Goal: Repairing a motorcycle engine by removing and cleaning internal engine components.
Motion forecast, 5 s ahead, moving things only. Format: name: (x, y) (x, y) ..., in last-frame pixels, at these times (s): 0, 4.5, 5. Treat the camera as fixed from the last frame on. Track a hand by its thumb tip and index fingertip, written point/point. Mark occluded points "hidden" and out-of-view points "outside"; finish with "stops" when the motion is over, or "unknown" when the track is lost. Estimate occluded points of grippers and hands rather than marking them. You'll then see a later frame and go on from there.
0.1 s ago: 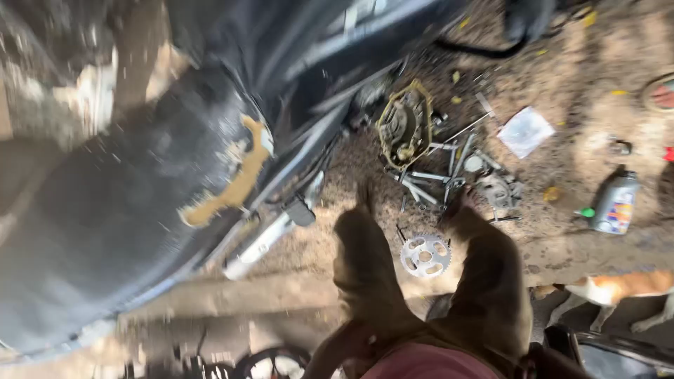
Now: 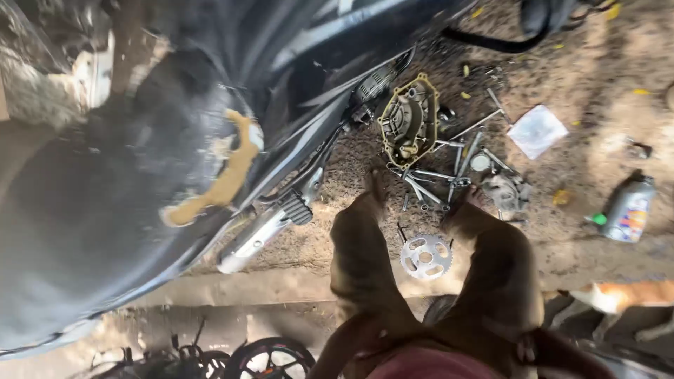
green-handled screwdriver: hidden (490, 184) (461, 171)
right hand: (521, 346)/(513, 338) (500, 198)/(493, 183) (470, 178)/(465, 163)

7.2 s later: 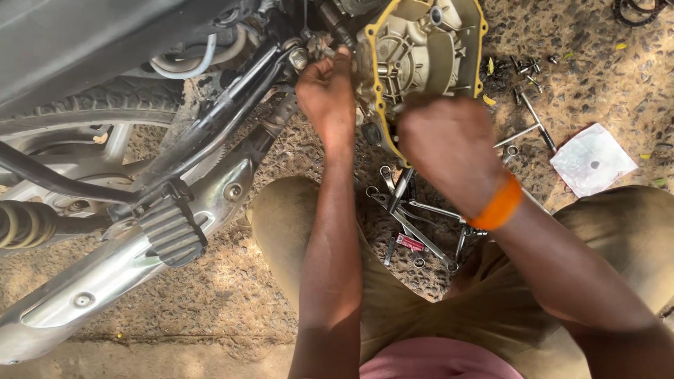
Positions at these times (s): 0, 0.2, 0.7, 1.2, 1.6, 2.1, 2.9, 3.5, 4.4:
engine clutch cover with yellow gasket: (425, 68) (427, 73) (427, 77) (433, 77) (430, 77) (431, 75) (432, 81) (422, 86) (422, 89)
green-handled screwdriver: (451, 100) (451, 97) (437, 103) (443, 106) (449, 102) (456, 98) (476, 86) (425, 86) (446, 86)
left hand: (340, 52)/(352, 75) (343, 54)/(350, 77) (348, 61)/(345, 58) (351, 63)/(346, 56) (350, 59)/(342, 56) (353, 62)/(345, 54) (351, 50)/(352, 52) (349, 45)/(348, 69) (347, 43)/(347, 54)
right hand: (423, 129)/(429, 136) (444, 101)/(443, 99) (431, 107)/(429, 91) (430, 106)/(430, 103) (413, 106)/(417, 97) (447, 93)/(446, 88) (463, 80)/(457, 79) (419, 83)/(422, 83) (435, 93)/(434, 77)

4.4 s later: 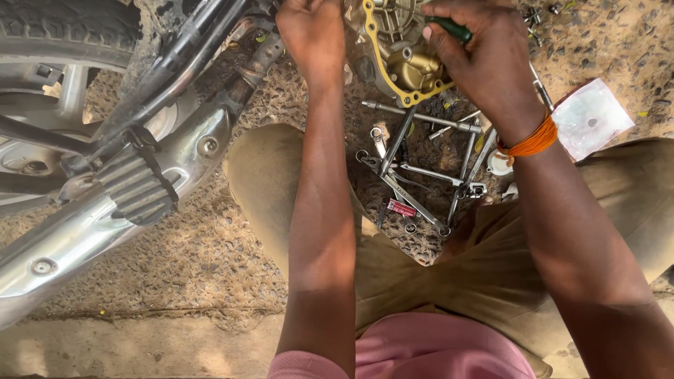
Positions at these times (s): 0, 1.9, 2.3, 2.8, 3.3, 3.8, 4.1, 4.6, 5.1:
engine clutch cover with yellow gasket: (413, 37) (423, 58) (417, 6) outside outside outside (287, 32) (502, 4) (502, 4)
green-handled screwdriver: (440, 23) hidden (393, 183) stops
grey cloth rag: hidden (530, 206) (530, 206) (530, 206) (530, 206) (530, 206) (530, 206) (559, 224) (673, 266)
left hand: outside outside outside outside outside outside (163, 1)/(171, 14) (256, 85)/(254, 102) (517, 243)/(531, 224)
right hand: (428, 31)/(427, 13) (411, 169)/(416, 168) (417, 160)/(423, 153) outside/(673, 173) (555, 52)/(561, 43) (552, 17)/(556, 13) (580, 147)/(583, 141) (558, 227)/(560, 226) (548, 268)/(549, 229)

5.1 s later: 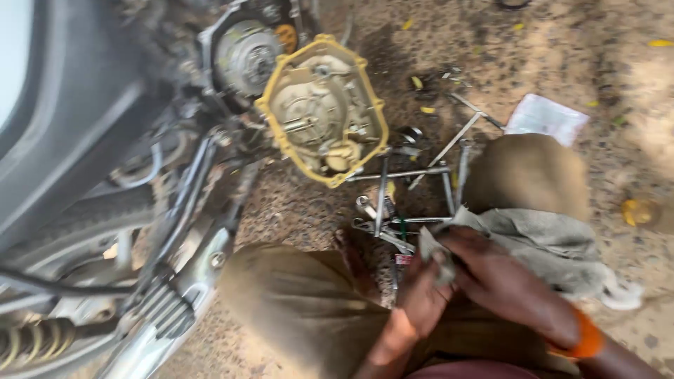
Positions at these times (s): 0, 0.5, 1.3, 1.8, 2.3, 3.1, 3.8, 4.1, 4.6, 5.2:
grey cloth rag: (532, 244) (475, 240) (420, 227) (412, 224) (405, 235) (382, 224) (396, 237) (393, 215) (384, 202) (390, 214)
small metal pin: hidden hidden hidden hidden hidden hidden (373, 221) (371, 221) (383, 221) (387, 224)
left hand: (432, 260)/(440, 240) (398, 245)/(403, 229) (394, 221)/(391, 203) (369, 210)/(375, 198) (380, 212)/(371, 200) (375, 221)/(387, 240) (357, 220)/(372, 239) (355, 221)/(369, 236) (373, 219)/(374, 227) (383, 231)/(377, 217)
right hand: (454, 275)/(439, 243) (407, 276)/(391, 220) (431, 189)/(423, 180) (408, 188)/(398, 179) (399, 212)/(391, 196) (386, 237)/(384, 224) (390, 223)/(379, 210) (406, 199)/(403, 187) (397, 222)/(387, 212) (400, 223)/(397, 219)

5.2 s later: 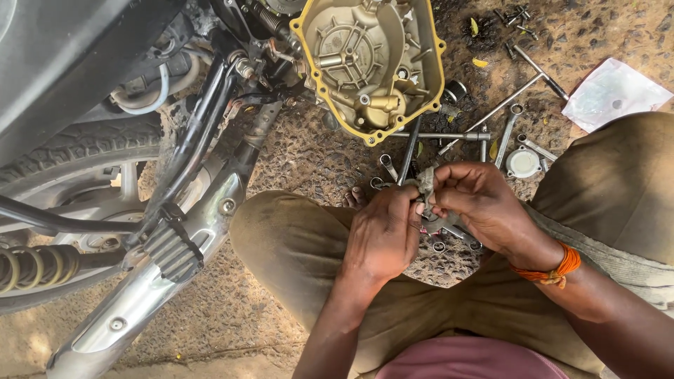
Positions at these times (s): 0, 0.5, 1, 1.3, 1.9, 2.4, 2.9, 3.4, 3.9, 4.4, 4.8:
grey cloth rag: (429, 187) (420, 187) (439, 184) (439, 201) (433, 224) (443, 221) (436, 213) (426, 211) (415, 222) (431, 219) (436, 212)
small metal pin: (421, 198) (416, 201) (410, 204) (405, 205) (411, 206) (416, 208) (427, 175) (426, 180) (426, 184) (425, 189) (417, 201)
left hand: (417, 205)/(413, 189) (408, 204)/(411, 209) (392, 200)/(401, 221) (390, 200)/(404, 218) (411, 205)/(406, 205) (406, 205)/(401, 201) (404, 203)/(399, 202) (412, 206)/(412, 195) (398, 198)/(396, 190) (393, 196)/(391, 196) (411, 210)/(410, 197)
right hand: (434, 199)/(432, 194) (424, 214)/(423, 201) (442, 187)/(437, 165) (449, 194)/(440, 173) (423, 207)/(419, 200) (432, 203)/(420, 187) (440, 183)/(428, 169) (427, 201)/(422, 201) (433, 227)/(413, 205) (435, 194)/(432, 179) (424, 208)/(422, 198)

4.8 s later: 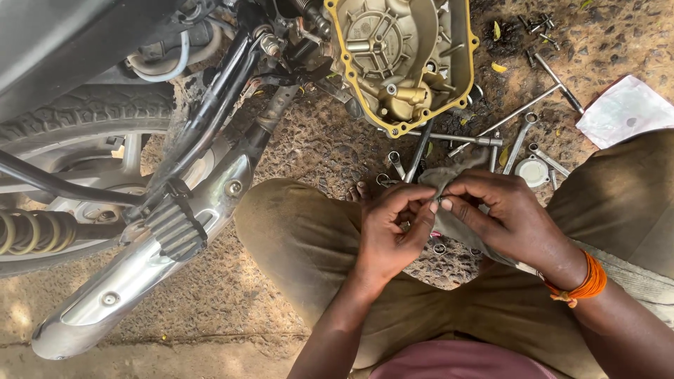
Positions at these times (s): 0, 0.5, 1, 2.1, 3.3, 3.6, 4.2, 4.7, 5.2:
grey cloth rag: (458, 211) (423, 231) (434, 217) (442, 209) (431, 214) (433, 208) (516, 254) stops
small metal pin: (439, 198) (426, 205) (431, 198) hidden hidden hidden (423, 66) (392, 43) hidden
left hand: (432, 206)/(432, 193) (420, 202)/(420, 202) (423, 201)/(427, 193) (425, 213)/(432, 196) (425, 197)/(425, 199) (413, 194)/(418, 195) (328, 65)/(320, 68) (359, 49)/(345, 45) (363, 52)/(355, 51)
right hand: (446, 206)/(444, 195) (450, 227)/(433, 207) (444, 208)/(439, 209) (447, 214)/(446, 223) (438, 214)/(442, 201) (447, 217)/(440, 203) (441, 65)/(435, 56) (404, 51)/(396, 39) (403, 59)/(387, 44)

